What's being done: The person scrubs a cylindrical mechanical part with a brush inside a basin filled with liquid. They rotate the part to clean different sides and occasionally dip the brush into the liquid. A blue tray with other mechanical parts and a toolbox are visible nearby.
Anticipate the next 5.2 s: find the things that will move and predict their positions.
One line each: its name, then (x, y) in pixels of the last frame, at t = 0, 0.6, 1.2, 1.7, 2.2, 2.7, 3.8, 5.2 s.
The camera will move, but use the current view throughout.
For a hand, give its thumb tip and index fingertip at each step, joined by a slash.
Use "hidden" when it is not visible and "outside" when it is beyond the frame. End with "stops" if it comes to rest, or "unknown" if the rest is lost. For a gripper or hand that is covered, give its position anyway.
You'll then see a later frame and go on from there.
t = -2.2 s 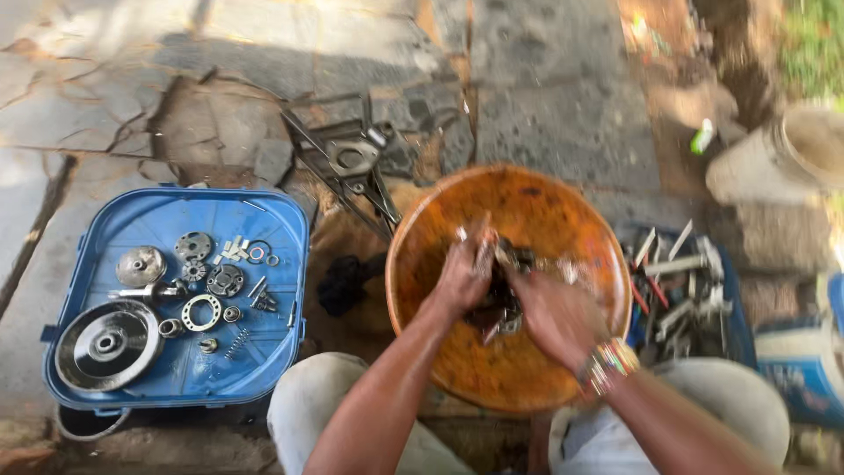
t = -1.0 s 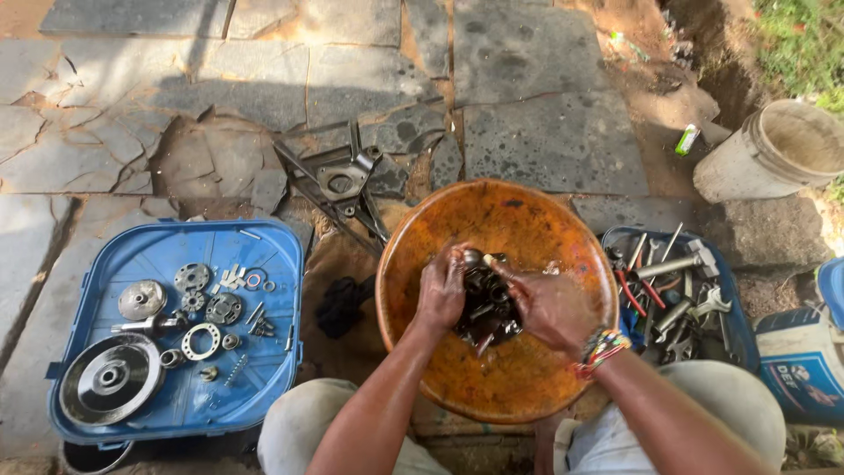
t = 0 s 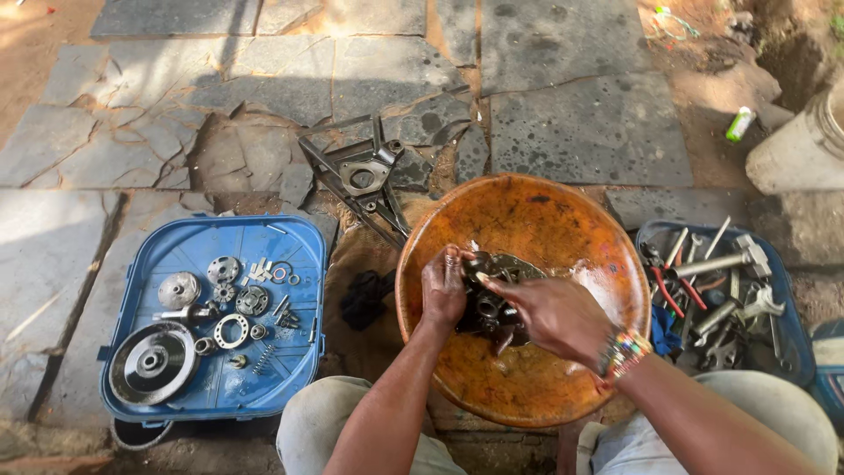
dark metal pump housing: (487, 296) (485, 296) (492, 290) (484, 288) (468, 285) (472, 286) (475, 305) (481, 281)
white toothbrush: (512, 292) (504, 288) (521, 290) (521, 290) (518, 303) (537, 274) (508, 317) (505, 314)
left hand: (457, 245)/(472, 259) (460, 249)/(472, 261) (469, 243)/(474, 255) (467, 246)/(465, 253) (453, 243)/(451, 253) (453, 247)/(451, 252) (487, 291)/(465, 269) (472, 259)/(452, 259)
right hand: (502, 294)/(478, 276) (515, 305)/(480, 283) (540, 301)/(498, 289) (533, 309)/(503, 287) (524, 317)/(496, 291) (519, 282)/(505, 284) (504, 302)/(496, 293) (528, 324)/(501, 309)

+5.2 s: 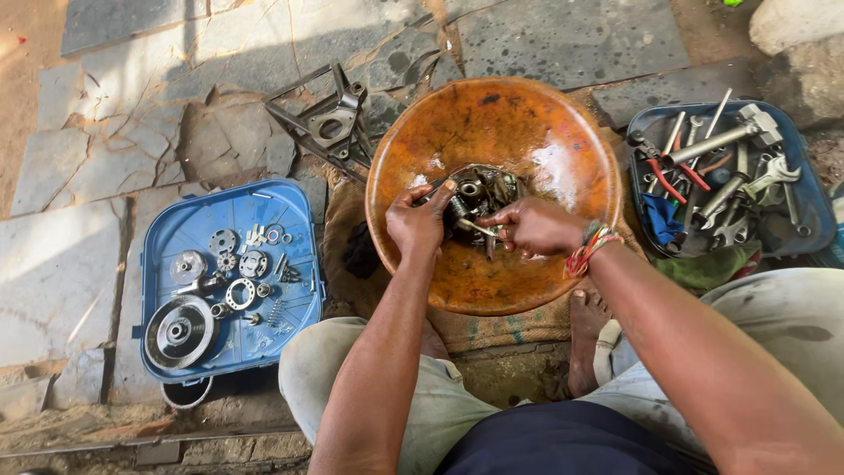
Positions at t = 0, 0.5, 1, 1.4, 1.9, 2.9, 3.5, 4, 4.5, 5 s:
white toothbrush: (498, 235) (502, 238) (526, 266) (502, 235) (493, 246) (517, 224) (502, 240) (487, 245) (495, 241) (480, 245)
left hand: (449, 186)/(433, 192) (451, 189)/(435, 193) (449, 187)/(432, 192) (453, 185)/(436, 191) (455, 187)/(437, 192) (453, 189)/(436, 193) (453, 191)/(436, 196) (454, 193)/(435, 197) (464, 196)/(441, 191) (463, 195)/(440, 193)
right hand: (522, 239)/(495, 231) (516, 242)/(490, 227) (512, 256)/(495, 241) (511, 244)/(489, 222) (488, 249)/(482, 237) (530, 238)/(517, 233) (509, 240)/(497, 238) (501, 250)/(497, 255) (499, 246)/(493, 238) (487, 253)/(486, 255)

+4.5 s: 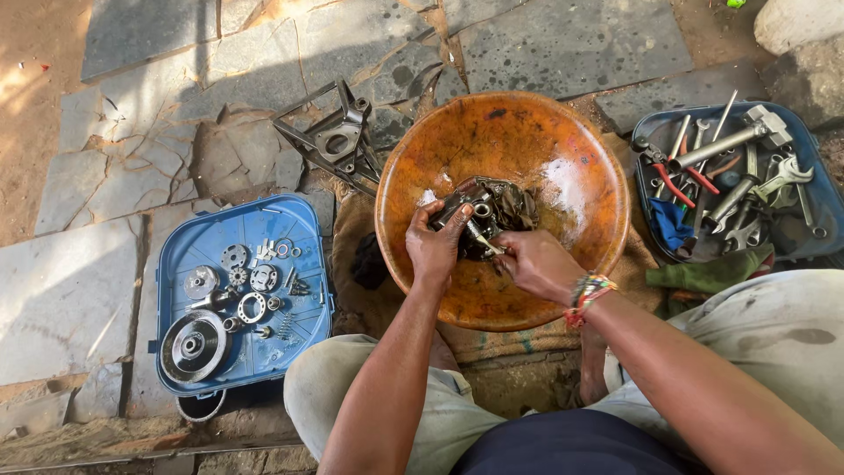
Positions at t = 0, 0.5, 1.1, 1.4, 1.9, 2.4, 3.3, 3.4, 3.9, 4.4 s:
dark metal pump housing: (472, 219) (469, 221) (472, 221) (470, 224) (475, 222) (467, 228) (473, 232) (477, 233) stops
white toothbrush: (500, 253) (485, 258) (493, 249) (487, 261) (488, 254) (553, 260) (524, 235) (525, 237) (530, 237) (536, 230)
left hand: (467, 211)/(444, 206) (465, 210)/(443, 208) (469, 211)/(448, 209) (466, 213)/(446, 213) (467, 208)/(446, 209) (420, 199)/(433, 214) (430, 212)/(447, 217) (434, 212)/(448, 217) (440, 216)/(450, 224) (430, 225)/(453, 235)
right hand: (505, 258)/(499, 251) (493, 265)/(492, 268) (507, 270)/(496, 251) (492, 260)/(493, 246) (498, 259)/(498, 267) (536, 219)/(527, 226) (506, 198)/(498, 205) (508, 201)/(501, 208) (514, 202)/(508, 211) (510, 200)/(517, 212)

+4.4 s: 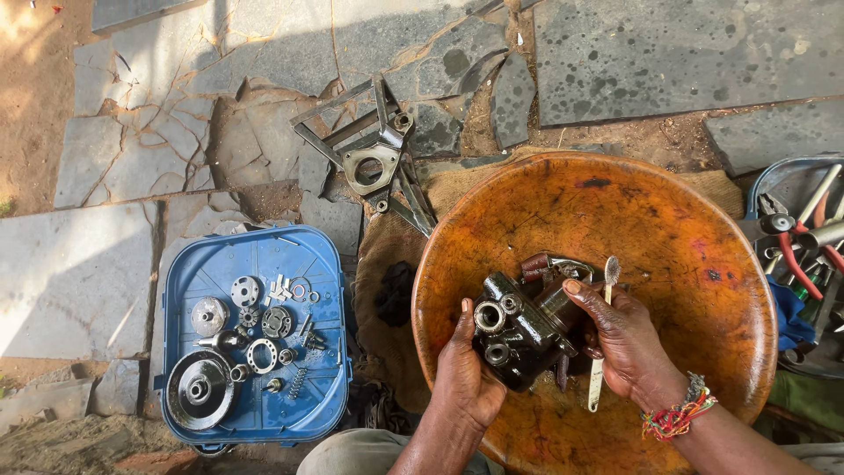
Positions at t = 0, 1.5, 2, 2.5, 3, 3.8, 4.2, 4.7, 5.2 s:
dark metal pump housing: (524, 330) (534, 329) (540, 321) (547, 331) (548, 326) (551, 330) (546, 324) (554, 323) (555, 330)
white toothbrush: (603, 335) (607, 455) (599, 415) (592, 386) (613, 421) (601, 382) (613, 411) (610, 417) (600, 392)
left hand: (463, 306)/(491, 310) (540, 311)/(519, 302) (545, 316)/(525, 300) (561, 325)/(536, 308) (561, 320)/(535, 301) (566, 326)/(538, 305) (556, 313)/(530, 296) (552, 307)/(521, 290) (561, 320)/(534, 301)
right hand: (575, 287)/(579, 297) (589, 414)/(561, 396) (587, 369)/(562, 365) (585, 381)/(575, 353) (602, 388)/(581, 358) (618, 392)/(599, 360) (585, 381)/(579, 356) (592, 379)/(591, 376) (618, 381)/(613, 381)

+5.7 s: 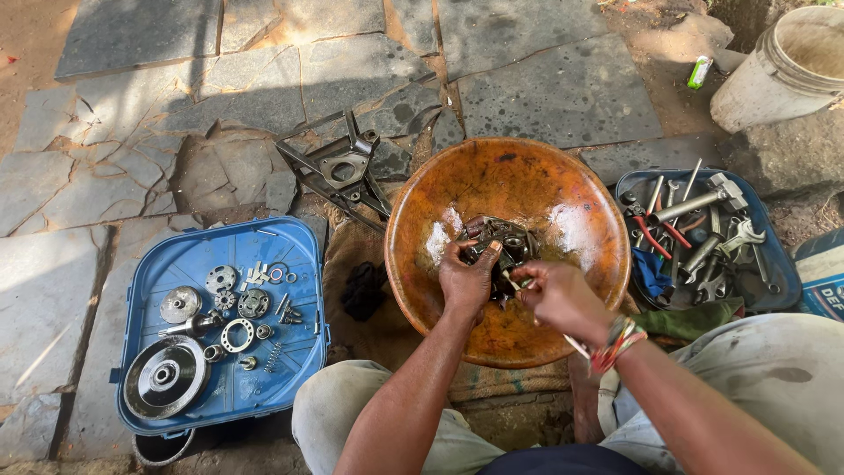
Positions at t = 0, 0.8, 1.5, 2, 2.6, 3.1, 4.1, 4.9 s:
white toothbrush: (543, 314) (517, 271) (570, 290) (535, 281) (567, 272) (556, 289) (556, 278) (551, 269)
left hand: (497, 249)/(477, 246) (470, 235)/(442, 246) (466, 232)/(443, 245) (484, 244)/(473, 245) (495, 255)/(482, 244) (511, 265)/(497, 251) (510, 251)/(494, 241) (500, 238)/(488, 233)
right hand: (528, 292)/(517, 275) (512, 278)/(499, 262) (554, 273)/(547, 255) (528, 257)/(523, 248) (557, 282)/(531, 267) (544, 287)/(542, 284) (556, 272)/(551, 274) (551, 301)/(555, 306)

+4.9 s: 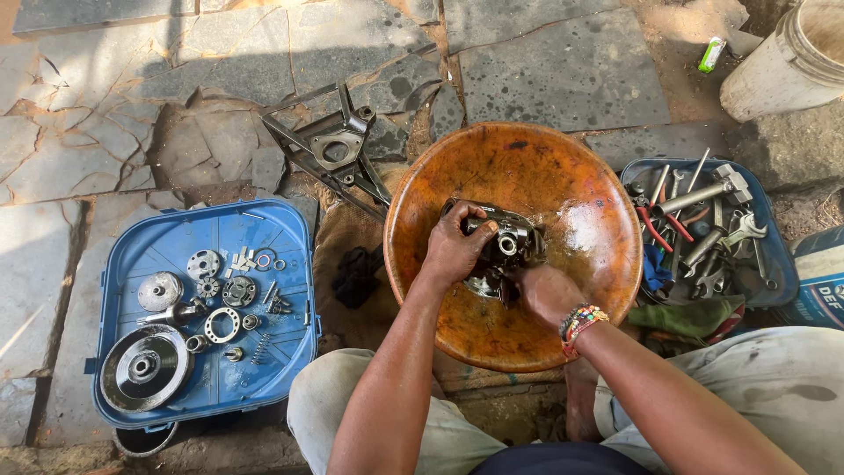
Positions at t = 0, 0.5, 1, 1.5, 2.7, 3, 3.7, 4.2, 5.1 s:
white toothbrush: (548, 260) (546, 254) (538, 259) (569, 259) (551, 300) (525, 296) (550, 262) (560, 277) (524, 283)
right hand: (539, 287)/(543, 292) (555, 259)/(521, 234) (561, 272)/(521, 245) (574, 275)/(540, 244) (565, 295)/(555, 295) (535, 302)/(511, 291) (559, 267)/(529, 244) (562, 293)/(543, 266) (534, 296)/(510, 268)

